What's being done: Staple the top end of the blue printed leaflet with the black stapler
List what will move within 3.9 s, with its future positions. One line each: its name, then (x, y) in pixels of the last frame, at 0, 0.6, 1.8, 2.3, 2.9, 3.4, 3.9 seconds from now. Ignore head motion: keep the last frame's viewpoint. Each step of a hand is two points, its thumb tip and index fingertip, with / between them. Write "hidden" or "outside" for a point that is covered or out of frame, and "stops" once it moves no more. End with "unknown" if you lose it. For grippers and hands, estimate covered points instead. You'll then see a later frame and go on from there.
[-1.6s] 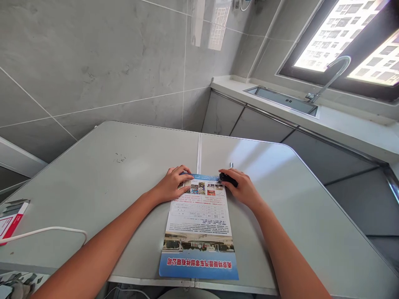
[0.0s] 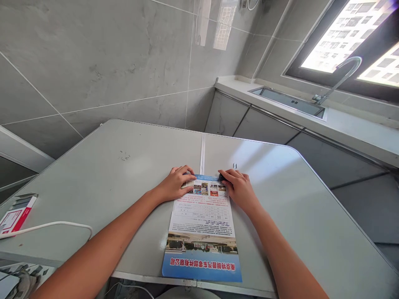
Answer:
blue printed leaflet: (203, 223) (203, 223) (214, 212) (236, 218) (239, 215) stops
black stapler with orange button: (229, 181) (229, 180) (212, 197) (235, 202) (239, 201) (171, 198) (171, 198)
left hand: (193, 188)/(198, 181) (192, 187)/(197, 180) (182, 170)/(185, 168) (182, 171)/(185, 169) (182, 172)/(184, 169) (182, 171)/(185, 170) (165, 161)/(166, 161)
right hand: (227, 180)/(217, 174) (228, 182)/(219, 173) (217, 204)/(215, 201) (241, 212)/(231, 201) (241, 215)/(233, 195) (246, 176)/(244, 172) (246, 173)/(246, 175)

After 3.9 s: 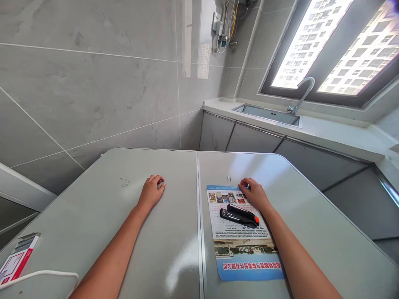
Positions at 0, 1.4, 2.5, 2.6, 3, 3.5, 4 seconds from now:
blue printed leaflet: (239, 229) (210, 234) (169, 232) stops
left hand: (163, 183)/(164, 182) (183, 198)/(186, 196) (158, 191)/(161, 189) (158, 191)/(161, 188) (158, 191)/(161, 189) (158, 191)/(162, 188) (152, 181)/(142, 192)
right hand: (240, 185)/(240, 186) (207, 189)/(205, 184) (199, 185)/(195, 187) (197, 187)/(193, 188) (186, 192)/(181, 190) (219, 178)/(214, 177) (228, 179)/(228, 177)

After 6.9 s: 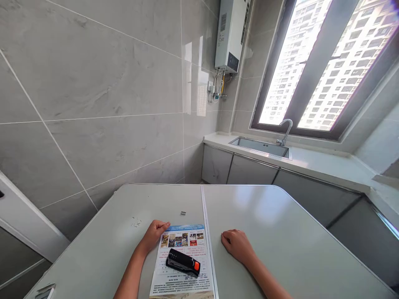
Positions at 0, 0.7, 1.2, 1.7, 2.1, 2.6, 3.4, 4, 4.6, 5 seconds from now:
blue printed leaflet: (183, 270) (183, 270) (183, 270) (183, 270) (183, 270) (182, 280) (198, 273) (215, 272) stops
black stapler with orange button: (183, 262) (183, 262) (183, 262) (183, 262) (183, 262) (183, 262) (183, 262) (183, 262) (183, 262) (218, 255)
left hand: (171, 224)/(160, 235) (172, 226)/(160, 236) (165, 223)/(154, 236) (171, 223)/(171, 223) (174, 228)/(175, 228) (171, 224)/(172, 228) (177, 234)/(179, 225) (174, 238)/(160, 245) (185, 237)/(172, 249) (187, 247)/(185, 256)
right hand: (224, 235)/(228, 247) (225, 234)/(229, 246) (227, 236)/(231, 248) (226, 237)/(231, 250) (220, 235)/(222, 244) (207, 255)/(204, 244) (222, 261)/(214, 259) (236, 255)/(228, 256) (235, 246)/(231, 249) (223, 264)/(217, 249)

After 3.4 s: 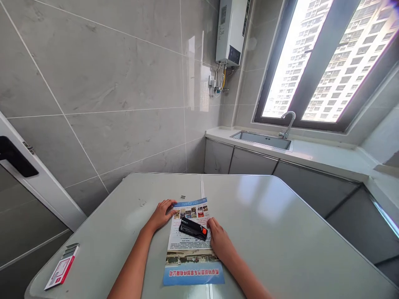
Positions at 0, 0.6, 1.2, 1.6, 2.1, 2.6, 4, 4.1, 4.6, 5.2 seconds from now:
blue printed leaflet: (192, 240) (207, 240) (211, 239) stops
black stapler with orange button: (193, 229) (193, 229) (193, 229) (211, 225) stops
left hand: (176, 211)/(178, 205) (173, 213)/(161, 218) (182, 212)/(171, 221) (183, 219)/(181, 227) (180, 221)/(169, 224) (180, 222)/(169, 225) (187, 216)/(194, 210) (186, 216)/(194, 211) (187, 212)/(194, 211) (179, 219)/(181, 207)
right hand: (214, 234)/(207, 231) (227, 230)/(220, 230) (225, 221)/(222, 223) (215, 234)/(210, 223) (216, 233)/(210, 223) (225, 220)/(219, 221) (225, 222)/(233, 235) (225, 222)/(233, 235) (225, 221)/(230, 234) (212, 231)/(211, 223)

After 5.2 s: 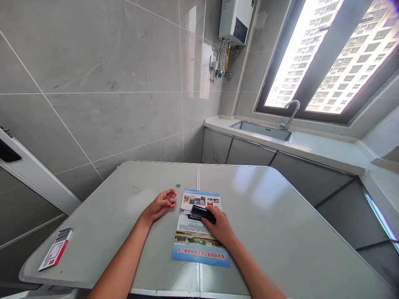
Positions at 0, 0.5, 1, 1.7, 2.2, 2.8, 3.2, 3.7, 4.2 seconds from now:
single silver staple strip: hidden hidden hidden hidden hidden hidden (196, 201) (225, 184) (227, 186)
left hand: (172, 206)/(174, 195) (178, 193)/(183, 193) (184, 204)/(191, 206) (176, 198)/(178, 194) (180, 206)/(184, 201) (182, 221)/(189, 212) (174, 209)/(185, 205) (177, 202)/(182, 204) (178, 202)/(181, 205)
right hand: (205, 218)/(204, 210) (209, 214)/(208, 205) (206, 224)/(197, 219) (208, 218)/(207, 209) (210, 223)/(206, 212) (193, 221)/(188, 222) (202, 206)/(198, 206) (230, 188)/(225, 186) (230, 188)/(226, 188)

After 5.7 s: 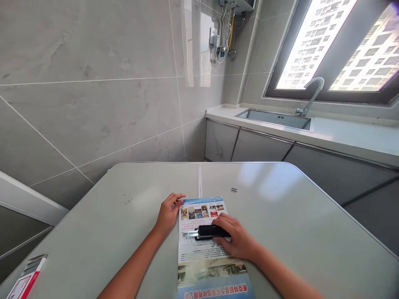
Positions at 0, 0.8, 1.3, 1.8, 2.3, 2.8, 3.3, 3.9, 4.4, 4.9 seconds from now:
black stapler with orange button: (213, 232) (218, 219) (219, 218) (223, 216) (217, 227) (240, 199) (238, 203) (235, 205) (232, 206) (230, 205)
left hand: (183, 200)/(187, 196) (200, 222)/(206, 218) (199, 224)/(205, 218) (191, 219)/(198, 218) (204, 230)/(204, 220) (195, 215)/(196, 207) (194, 214)/(196, 208) (195, 216)/(197, 210) (196, 218)/(199, 212) (197, 221)/(199, 214)
right hand: (216, 236)/(212, 228) (219, 225)/(215, 217) (220, 225)/(216, 217) (223, 221)/(221, 213) (218, 235)/(214, 228) (243, 203)/(241, 195) (240, 207)/(239, 199) (238, 209)/(235, 203) (233, 209)/(228, 199) (234, 207)/(225, 196)

